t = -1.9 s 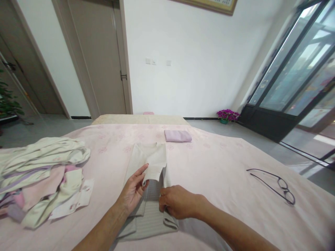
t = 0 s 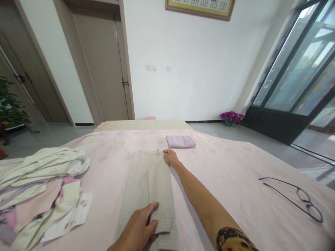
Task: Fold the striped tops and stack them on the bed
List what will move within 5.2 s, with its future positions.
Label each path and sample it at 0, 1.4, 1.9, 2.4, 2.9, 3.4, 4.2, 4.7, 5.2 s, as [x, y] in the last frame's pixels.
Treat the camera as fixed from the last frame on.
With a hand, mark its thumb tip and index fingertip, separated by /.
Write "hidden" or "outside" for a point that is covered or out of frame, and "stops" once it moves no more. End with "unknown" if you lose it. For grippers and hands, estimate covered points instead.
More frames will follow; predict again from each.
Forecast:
grey striped top: [150, 192] [151, 190] [149, 194] [147, 200] [147, 200] [147, 201] [147, 187] stops
left hand: [157, 221]/[160, 205] [152, 219]/[155, 197] outside/[156, 229] [113, 218]/[121, 208] [116, 217]/[126, 210] [118, 215]/[129, 209] [123, 196]/[125, 200] [126, 189]/[122, 197] [138, 202]/[141, 184]
right hand: [166, 155]/[162, 151] [153, 193]/[152, 177] [153, 222]/[150, 197] [174, 208]/[165, 200] [174, 212]/[164, 208] [171, 213]/[161, 203] [167, 189]/[165, 188] [171, 184]/[170, 174] [160, 197]/[156, 182]

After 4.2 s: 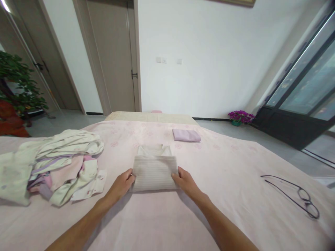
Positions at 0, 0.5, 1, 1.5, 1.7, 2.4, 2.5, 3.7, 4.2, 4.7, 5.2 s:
grey striped top: [155, 170] [155, 170] [155, 168] [154, 170] [155, 170] [154, 168] [155, 167] [153, 161] [154, 162] [154, 151] [154, 169]
left hand: [135, 175]/[136, 179] [137, 171]/[133, 177] [147, 181]/[150, 167] [137, 174]/[140, 168] [139, 176]/[141, 167] [129, 186]/[143, 171] [131, 184]/[142, 173] [137, 160]/[135, 167] [139, 159]/[134, 157] [135, 157]/[135, 152] [124, 169]/[133, 166]
right hand: [173, 174]/[170, 173] [177, 171]/[176, 162] [167, 180]/[163, 167] [173, 176]/[169, 168] [176, 175]/[173, 167] [181, 187]/[169, 173] [181, 186]/[171, 174] [173, 157]/[171, 159] [169, 157]/[171, 156] [175, 155]/[174, 149] [183, 166]/[176, 164]

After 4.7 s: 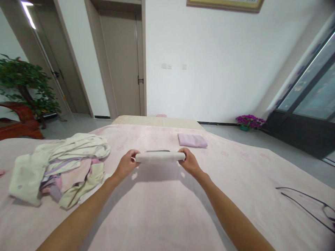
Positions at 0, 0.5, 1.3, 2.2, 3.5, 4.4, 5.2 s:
grey striped top: [160, 156] [159, 175] [155, 174] [153, 172] [158, 176] [200, 127] [195, 137]
left hand: [140, 162]/[141, 156] [130, 173]/[138, 171] [140, 187]/[147, 180] [144, 177]/[142, 160] [149, 176]/[151, 173] [145, 175]/[144, 169] [145, 176]/[145, 169]
right hand: [180, 161]/[179, 155] [189, 173]/[182, 170] [161, 193]/[159, 172] [166, 175]/[165, 171] [168, 168]/[166, 163] [200, 130]/[204, 128] [193, 139]/[195, 137]

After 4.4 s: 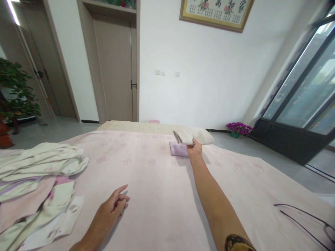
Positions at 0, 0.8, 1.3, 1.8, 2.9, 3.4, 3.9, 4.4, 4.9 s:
grey striped top: [193, 136] [187, 146] [189, 147] [190, 148] [186, 147] stops
cream patterned top with purple collar: [32, 160] [32, 160] [32, 160] [32, 160] [7, 173] [22, 167] [44, 169] [105, 196] [99, 197]
left hand: [125, 197]/[126, 188] [126, 198]/[127, 188] [127, 200]/[129, 190] [127, 200]/[131, 192] [25, 176]/[19, 165] outside [28, 175]/[38, 169] [129, 216]/[137, 205] [124, 205]/[128, 197]
right hand: [192, 139]/[196, 136] [185, 148]/[187, 146] [176, 145]/[177, 139] [175, 150]/[177, 144] [168, 186]/[168, 175] [168, 186]/[168, 175] [168, 186]/[168, 175] [169, 186]/[168, 176] [144, 212]/[139, 203]

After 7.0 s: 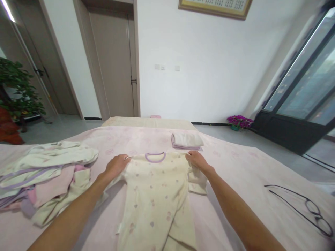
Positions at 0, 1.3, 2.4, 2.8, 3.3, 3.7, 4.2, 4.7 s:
cream patterned top with purple collar: [156, 195] [155, 194] [158, 191] [158, 192] [157, 192] [157, 196] [162, 197] [165, 194]
left hand: [130, 158]/[127, 164] [146, 168]/[145, 160] [146, 168]/[145, 161] [146, 168]/[145, 160] outside/[150, 244] [127, 243]/[133, 247] [161, 173]/[161, 165] [167, 164]/[168, 159]
right hand: [187, 155]/[189, 159] [198, 179]/[194, 178] [206, 210]/[197, 194] [195, 213]/[187, 204] [204, 218]/[190, 203] [207, 227]/[196, 224] [171, 177]/[169, 167] [210, 159]/[213, 160]

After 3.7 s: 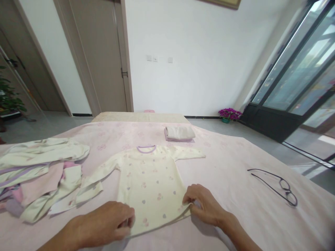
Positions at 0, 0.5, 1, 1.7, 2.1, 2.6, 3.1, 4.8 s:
cream patterned top with purple collar: [151, 185] [156, 185] [159, 183] [161, 182] [160, 182] [160, 182] [160, 182] [152, 185]
left hand: [122, 228]/[128, 231] [154, 164]/[154, 157] [160, 155]/[161, 151] [164, 159]/[162, 150] [164, 159]/[162, 150] [164, 159]/[162, 151] [162, 161]/[161, 153] [79, 158]/[84, 153]
right hand: [196, 207]/[186, 205] [164, 167]/[162, 158] [201, 149]/[204, 150] [204, 149]/[205, 147] [174, 158]/[174, 151] [198, 153]/[202, 148] [167, 161]/[169, 153] [168, 160]/[169, 153]

